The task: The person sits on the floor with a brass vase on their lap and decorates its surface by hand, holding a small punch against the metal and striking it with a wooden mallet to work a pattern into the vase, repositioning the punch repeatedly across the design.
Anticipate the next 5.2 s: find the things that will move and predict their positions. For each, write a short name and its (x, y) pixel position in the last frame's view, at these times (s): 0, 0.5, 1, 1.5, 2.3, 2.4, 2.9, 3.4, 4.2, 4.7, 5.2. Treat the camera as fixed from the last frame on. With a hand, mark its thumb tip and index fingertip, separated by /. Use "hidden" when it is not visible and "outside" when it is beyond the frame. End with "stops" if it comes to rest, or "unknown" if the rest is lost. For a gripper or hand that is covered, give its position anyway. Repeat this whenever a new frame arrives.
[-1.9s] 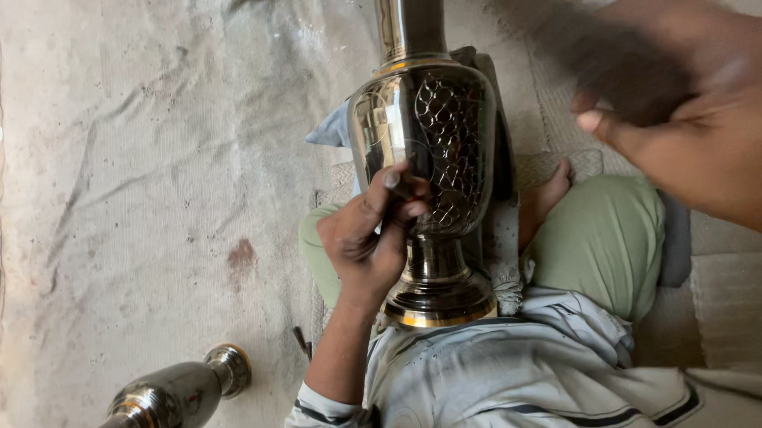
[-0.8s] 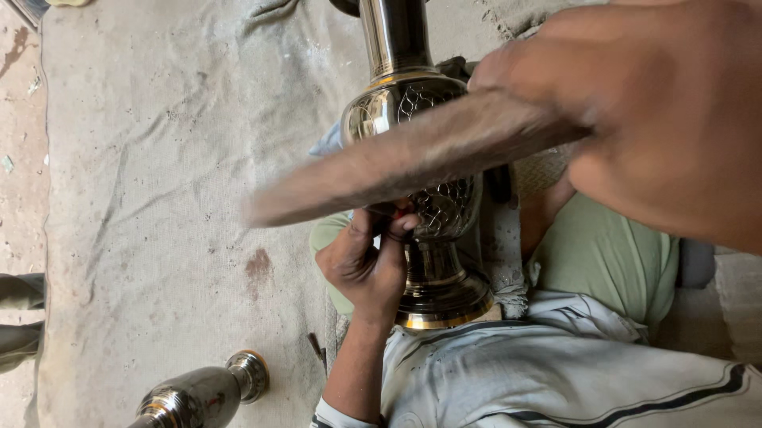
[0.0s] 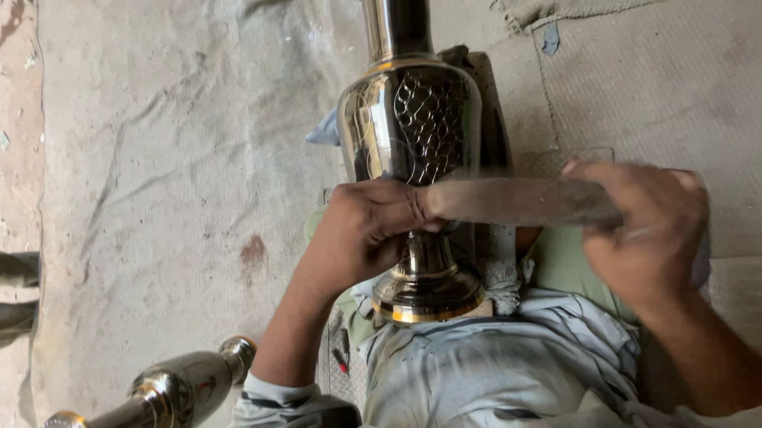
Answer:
wooden mallet stick: (536, 202) (541, 248) (528, 187) (423, 157) (478, 154) (437, 122) (527, 207) (579, 270) (538, 208) (550, 256) (544, 209)
small metal punch: (419, 209) (458, 235) (374, 204) (380, 217) (396, 212) (399, 208) (438, 226) (477, 243) (480, 233) (462, 223) (488, 227)
left hand: (404, 233)/(443, 218) (417, 241)/(454, 239) (388, 209)/(363, 172) (393, 212)/(376, 193) (397, 215)/(381, 182) (400, 212)/(395, 182) (403, 224)/(431, 203) (415, 241)/(478, 228) (416, 232)/(490, 227) (409, 221)/(471, 222) (430, 238)/(515, 214)
right hand: (584, 198)/(581, 181) (551, 227)/(558, 210) (573, 216)/(568, 189) (588, 164)/(531, 123) (606, 156)/(544, 87) (593, 151)/(554, 96) (598, 197)/(575, 174) (582, 233)/(604, 226) (554, 236)/(571, 212) (559, 244)/(574, 241) (548, 250)/(572, 224)

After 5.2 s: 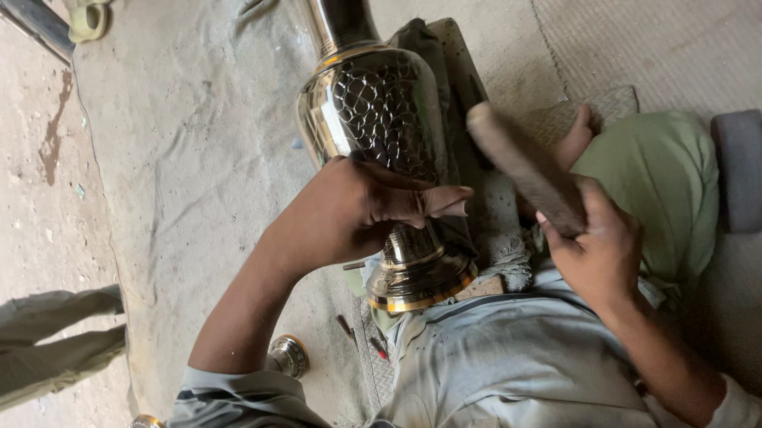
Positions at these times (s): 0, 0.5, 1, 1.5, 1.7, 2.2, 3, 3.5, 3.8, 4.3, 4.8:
wooden mallet stick: (533, 172) (564, 220) (522, 154) (437, 159) (463, 164) (705, 153) (660, 153) (534, 173) (639, 134) (501, 123) (422, 98)
small metal punch: (446, 208) (429, 212) (372, 202) (393, 207) (401, 209) (421, 213) (461, 191) (424, 195) (426, 187) (376, 198) (377, 199)
left hand: (395, 227)/(465, 191) (397, 225)/(437, 196) (381, 203)/(363, 169) (365, 218)/(381, 213) (368, 226)/(376, 209) (397, 219)/(424, 197) (410, 212)/(468, 184) (400, 213)/(443, 167) (393, 212)/(432, 167) (376, 198)/(373, 170) (383, 201)/(367, 180)
right hand: (545, 215)/(565, 183) (561, 207)/(568, 185) (567, 192)/(561, 148) (564, 136)/(502, 79) (621, 139)/(543, 94) (614, 168)/(630, 132) (558, 199)/(567, 183) (588, 170)/(592, 151) (580, 151)/(586, 123) (590, 147)/(552, 106) (622, 140)/(524, 121)

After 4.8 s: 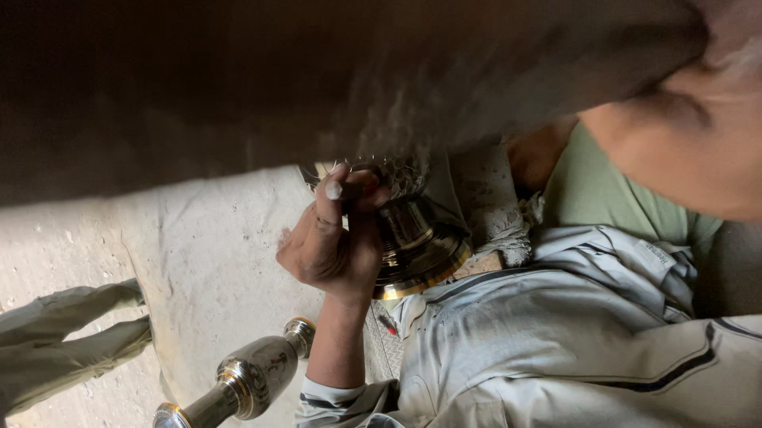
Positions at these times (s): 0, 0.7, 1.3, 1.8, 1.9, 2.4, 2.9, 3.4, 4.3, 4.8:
wooden mallet stick: (381, 77) (707, 53) (523, 126) (608, 91) (533, 127) (645, 42) (575, 41) (457, 82) (522, 113) (562, 101)
small metal punch: (349, 190) (390, 182) (421, 162) (445, 152) (438, 155) (401, 146) (365, 171) (351, 173) (411, 114) (449, 149)
left hand: (360, 189)/(331, 172) (382, 190)/(389, 158) (409, 182)/(427, 127) (404, 180)/(440, 155) (396, 179)/(445, 141) (381, 172)/(398, 121) (361, 184)/(358, 145) (354, 177)/(333, 145) (395, 147)/(413, 108) (419, 160)/(453, 147)
right hand: (607, 106)/(496, 94) (577, 99)/(576, 61) (572, 163)/(575, 131) (544, 161)/(550, 129) (547, 149)/(559, 139) (570, 110)/(575, 64) (606, 102)/(551, 47) (594, 79)/(538, 31) (530, 171)/(553, 133) (535, 173)/(560, 142)

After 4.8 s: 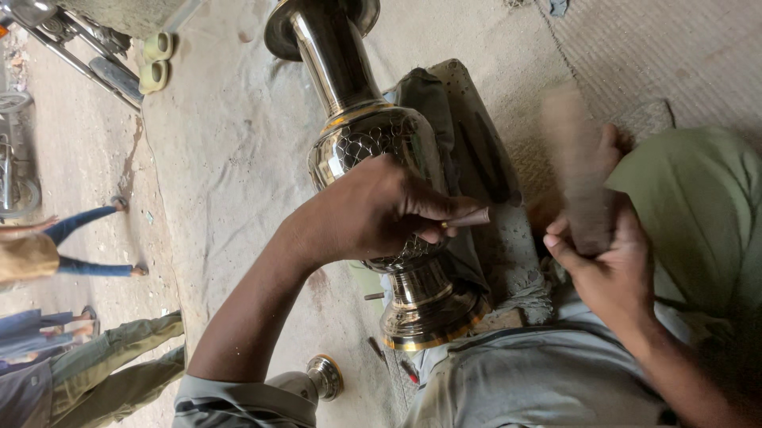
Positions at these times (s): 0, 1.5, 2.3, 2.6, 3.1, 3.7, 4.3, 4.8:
wooden mallet stick: (579, 172) (489, 75) (509, 168) (524, 201) (534, 185) (647, 125) (449, 122) (465, 118)
small metal punch: (466, 219) (374, 223) (421, 201) (422, 215) (437, 202) (419, 205) (372, 202) (378, 188)
left hand: (439, 227)/(469, 218) (374, 240)/(360, 201) (396, 233)/(423, 179) (403, 236)/(438, 204) (410, 223)/(449, 189) (401, 216)/(427, 183) (368, 218)/(362, 182) (382, 217)/(371, 175)
right hand: (554, 236)/(578, 209) (523, 142)/(477, 75) (567, 195)/(564, 164) (558, 201)/(559, 192) (571, 226)/(573, 201) (554, 213)/(563, 187) (559, 114)/(488, 95) (573, 112)/(533, 73)

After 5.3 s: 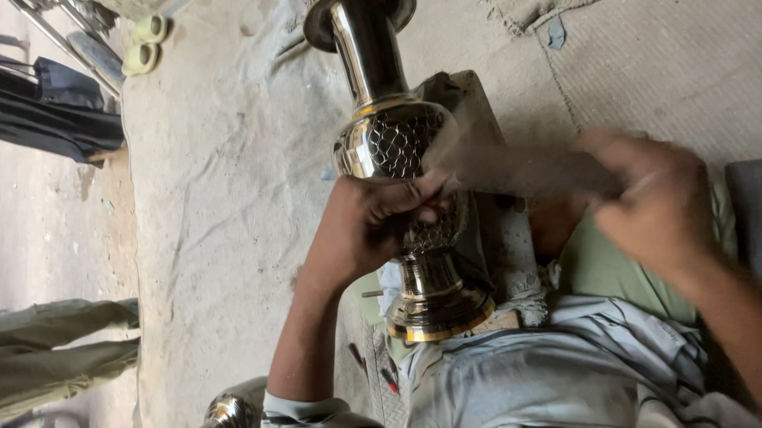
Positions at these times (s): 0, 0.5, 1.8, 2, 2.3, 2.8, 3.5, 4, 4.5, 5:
wooden mallet stick: (536, 170) (544, 151) (469, 121) (483, 81) (461, 129) (515, 117) (517, 168) (550, 96) (459, 132) (514, 128)
small metal punch: (442, 191) (441, 180) (363, 206) (289, 182) (323, 149) (295, 151) (429, 181) (405, 183) (372, 208) (420, 180)
left hand: (417, 211)/(448, 170) (428, 204)/(447, 163) (388, 217)/(356, 189) (311, 190)/(295, 170) (327, 151)/(323, 136) (307, 159)/(294, 137) (410, 209)/(439, 150) (407, 199)/(408, 161) (381, 219)/(369, 183) (408, 209)/(418, 153)
right hand: (583, 196)/(580, 157) (557, 200)/(573, 158) (595, 124)/(554, 79) (490, 149)/(504, 126) (446, 216)/(463, 182) (492, 179)/(511, 163) (539, 213)/(554, 168) (561, 149)/(566, 125) (569, 112)/(526, 111) (586, 158)/(567, 120)

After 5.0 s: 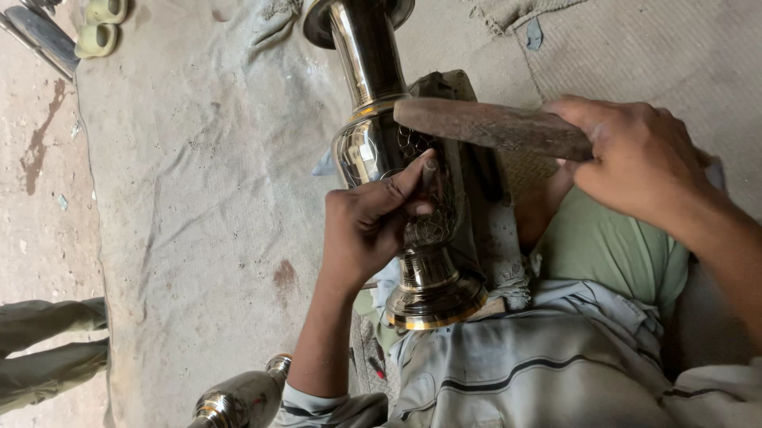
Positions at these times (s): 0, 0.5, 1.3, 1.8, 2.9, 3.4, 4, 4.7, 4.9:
wooden mallet stick: (506, 128) (561, 171) (542, 194) (569, 116) (503, 131) (565, 115) (541, 258) (573, 108) (501, 108)
small metal punch: (426, 178) (458, 192) (443, 201) (413, 201) (409, 193) (434, 199) (456, 233) (416, 212) (403, 212)
left hand: (412, 205)/(426, 154) (411, 219)/(462, 175) (409, 225)/(451, 183) (406, 217)/(419, 181) (401, 211)/(407, 172) (421, 219)/(438, 183) (407, 240)/(447, 233) (392, 226)/(420, 197) (390, 224)/(402, 198)
right hand: (571, 157)/(555, 122) (547, 206)/(560, 187) (563, 221)/(573, 198) (542, 169)/(555, 148) (569, 154)/(549, 116) (552, 191)/(549, 152) (533, 241)/(555, 219) (541, 178)/(555, 138) (537, 163)/(527, 121)

